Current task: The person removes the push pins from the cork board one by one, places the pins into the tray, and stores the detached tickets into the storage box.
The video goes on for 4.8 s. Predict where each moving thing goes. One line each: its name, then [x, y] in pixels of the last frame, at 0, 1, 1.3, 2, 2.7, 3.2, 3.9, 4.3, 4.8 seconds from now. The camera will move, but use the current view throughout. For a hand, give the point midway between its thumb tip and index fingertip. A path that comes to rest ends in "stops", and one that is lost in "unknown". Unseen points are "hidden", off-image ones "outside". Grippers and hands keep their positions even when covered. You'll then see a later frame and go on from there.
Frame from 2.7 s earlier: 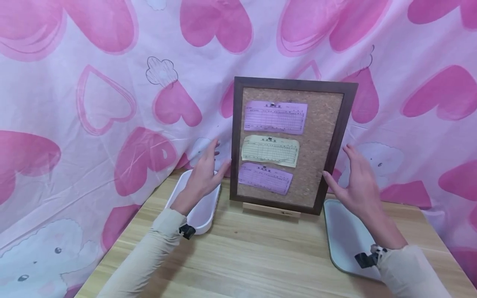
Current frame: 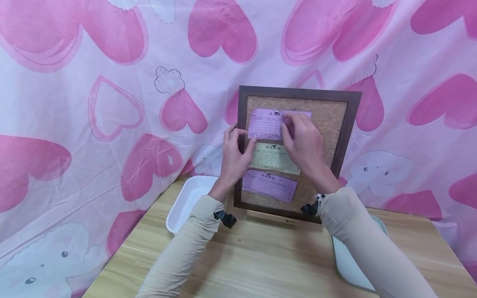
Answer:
purple paper ticket: [279, 125] [279, 125] [279, 125] [279, 125] [275, 125] [276, 126] [276, 126] [267, 127] [261, 133]
small metal push pin: [277, 112] [276, 113] [275, 114] [276, 113] [276, 114] [278, 117] [303, 119] [318, 124] [333, 142]
left hand: [253, 137] [254, 136] [253, 133] [254, 128] [254, 123] [254, 123] [248, 125] [241, 127] [236, 138]
right hand: [284, 119] [279, 113] [278, 114] [278, 113] [279, 115] [280, 119] [306, 121] [324, 127] [338, 145]

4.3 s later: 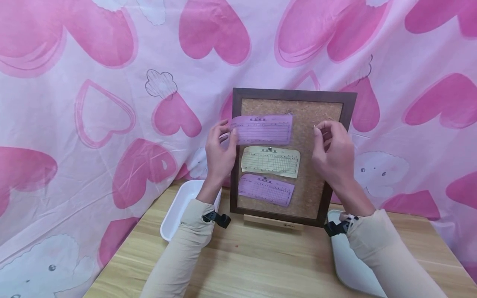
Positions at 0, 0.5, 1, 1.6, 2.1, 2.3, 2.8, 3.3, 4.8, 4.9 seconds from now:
purple paper ticket: [261, 130] [254, 137] [243, 147] [231, 163] [223, 170] [221, 177] [214, 184] [206, 195] [191, 210] [191, 211]
small metal push pin: [314, 126] [329, 144] [343, 164] [353, 188] [355, 201] [354, 202] [352, 208] [348, 215] [348, 230] [348, 230]
left hand: [235, 130] [230, 142] [218, 151] [207, 167] [199, 172] [198, 172] [191, 172] [187, 179] [184, 189] [186, 190]
right hand: [320, 129] [334, 147] [349, 167] [358, 192] [360, 206] [359, 207] [357, 211] [353, 219] [353, 232] [353, 232]

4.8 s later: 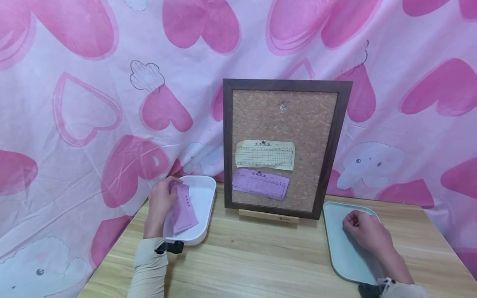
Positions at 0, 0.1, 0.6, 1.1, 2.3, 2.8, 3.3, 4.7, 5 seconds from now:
left hand: [176, 186] [178, 187] [188, 189] [192, 182] [234, 158] [236, 155] [235, 154] [237, 158] [238, 158]
right hand: [349, 224] [349, 224] [349, 226] [346, 218] [311, 173] [291, 164] [276, 156] [266, 144] [265, 146]

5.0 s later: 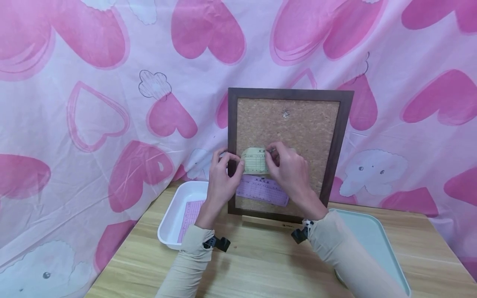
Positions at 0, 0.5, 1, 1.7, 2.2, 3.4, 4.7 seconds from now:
yellow paper ticket: [262, 161] [261, 162] [263, 162] [254, 162] [242, 165] [212, 168] [193, 213]
small metal push pin: [266, 150] [264, 152] [273, 157] [312, 170] [332, 183] [352, 211] [350, 230]
left hand: [242, 163] [241, 163] [239, 164] [227, 166] [216, 169] [187, 172] [192, 190]
right hand: [269, 152] [267, 155] [275, 159] [315, 174] [336, 187] [357, 215] [355, 232]

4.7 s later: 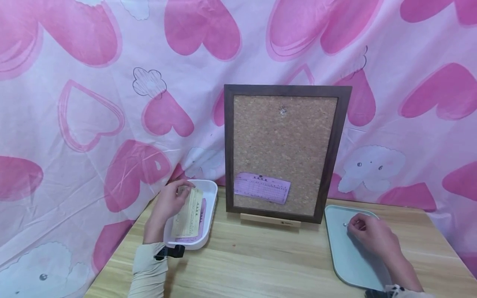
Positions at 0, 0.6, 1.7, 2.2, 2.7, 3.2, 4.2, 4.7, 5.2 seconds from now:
left hand: [189, 189] [190, 191] [189, 190] [192, 187] [216, 179] [233, 177] [239, 178] stops
right hand: [354, 229] [354, 230] [351, 231] [349, 216] [345, 195] [335, 185] [289, 183] [275, 183] [266, 181]

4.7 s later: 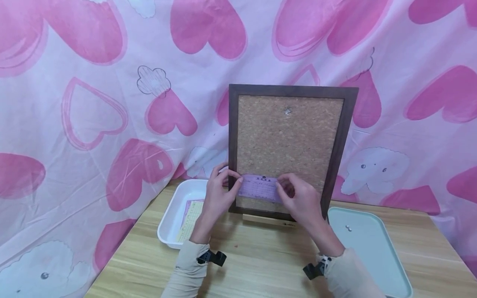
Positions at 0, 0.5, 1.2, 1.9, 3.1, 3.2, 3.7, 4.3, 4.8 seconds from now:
right hand: [279, 184] [270, 181] [265, 180] [265, 180] [265, 181] [265, 181] [265, 182] [264, 183] [266, 188]

